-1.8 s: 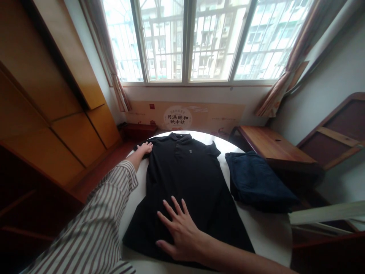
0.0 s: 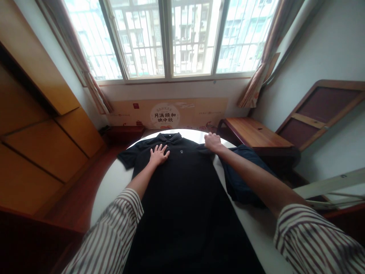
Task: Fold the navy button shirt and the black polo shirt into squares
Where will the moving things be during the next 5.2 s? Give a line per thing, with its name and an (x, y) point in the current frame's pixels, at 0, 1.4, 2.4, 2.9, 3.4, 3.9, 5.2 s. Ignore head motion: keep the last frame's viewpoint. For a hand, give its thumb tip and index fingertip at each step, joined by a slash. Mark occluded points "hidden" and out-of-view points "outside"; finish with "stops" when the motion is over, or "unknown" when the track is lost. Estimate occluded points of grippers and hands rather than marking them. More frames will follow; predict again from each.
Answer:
black polo shirt: (178, 186) (175, 184) (178, 183) (179, 183) (180, 187) (177, 191) (177, 195)
right hand: (204, 145)/(203, 139) (172, 144)/(176, 140) unknown

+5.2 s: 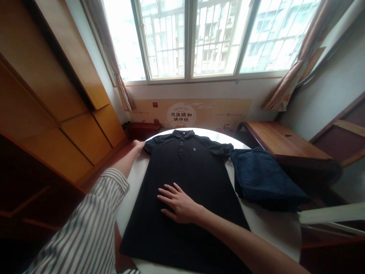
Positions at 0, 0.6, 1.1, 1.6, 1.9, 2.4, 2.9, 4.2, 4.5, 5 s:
right hand: (163, 213)/(157, 197) (163, 213)/(157, 197) (176, 181)/(174, 175) (219, 143)/(226, 143) (214, 139)/(217, 135) (204, 138)/(207, 139) (200, 139)/(200, 139) (194, 147)/(199, 142) (187, 148)/(191, 142) (189, 202)/(183, 186)

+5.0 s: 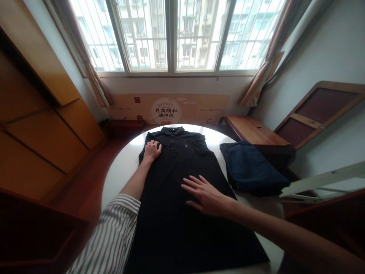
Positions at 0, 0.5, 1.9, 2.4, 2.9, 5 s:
black polo shirt: (181, 179) (182, 181) (183, 182) (183, 181) (184, 185) (206, 181)
left hand: (161, 145)/(159, 143) (165, 163)/(167, 156) (108, 270)/(127, 265) (100, 268)/(112, 269) (120, 237)/(114, 248) (205, 131)/(204, 130)
right hand: (188, 203)/(180, 186) (217, 252)/(203, 219) unknown

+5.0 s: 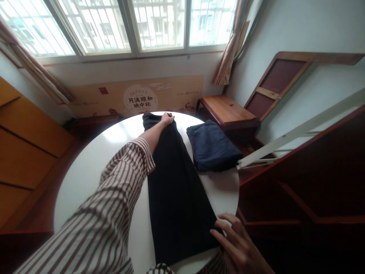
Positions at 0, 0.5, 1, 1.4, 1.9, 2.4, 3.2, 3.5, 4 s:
black polo shirt: (173, 167) (170, 169) (172, 171) (169, 174) (166, 174) (166, 175) (167, 172) (166, 172) (165, 170)
left hand: (173, 116)/(172, 116) (181, 165)/(186, 158) (175, 265)/(177, 240) (146, 265)/(160, 252) (135, 266)/(148, 251) (135, 249)/(143, 246) (144, 149)/(143, 154) (145, 147)/(143, 149) (165, 140)/(165, 133)
right hand: (228, 245)/(210, 232) (202, 233)/(203, 225) (224, 211)/(217, 207) (222, 215)/(217, 217) (213, 229)/(207, 229) (188, 247)/(184, 240) outside/(141, 263) outside/(144, 271) (138, 267)/(125, 225)

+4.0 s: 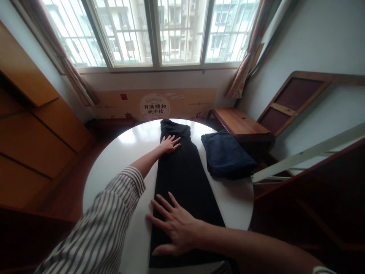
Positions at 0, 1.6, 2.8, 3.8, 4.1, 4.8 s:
black polo shirt: (181, 171) (182, 172) (178, 205) (181, 160) (181, 162) (180, 159)
left hand: (180, 145)/(180, 138) (152, 260)/(165, 246) outside (165, 130)/(167, 129) (173, 140)/(174, 134) (166, 152)/(161, 151)
right hand: (158, 254)/(146, 214) (225, 254)/(211, 241) unknown

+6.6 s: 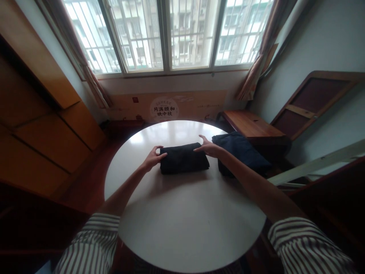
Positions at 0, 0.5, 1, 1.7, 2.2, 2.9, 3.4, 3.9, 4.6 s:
black polo shirt: (184, 158) (184, 159) (182, 158) (181, 148) (180, 176) (180, 179) (178, 178) (180, 178) (174, 151)
left hand: (168, 153)/(164, 148) (169, 154)/(168, 150) (175, 171)/(172, 159) (164, 147)/(165, 140) (165, 196)/(169, 186) (173, 170)/(168, 160) (167, 168)/(163, 162) (167, 170)/(166, 167) (158, 157)/(169, 152)
right hand: (192, 149)/(198, 137) (193, 144)/(195, 137) (186, 147)/(187, 144) (198, 139)/(192, 133) (215, 194)/(198, 188) (187, 168)/(187, 159) (192, 180)/(195, 166) (197, 174)/(192, 165) (192, 153)/(182, 150)

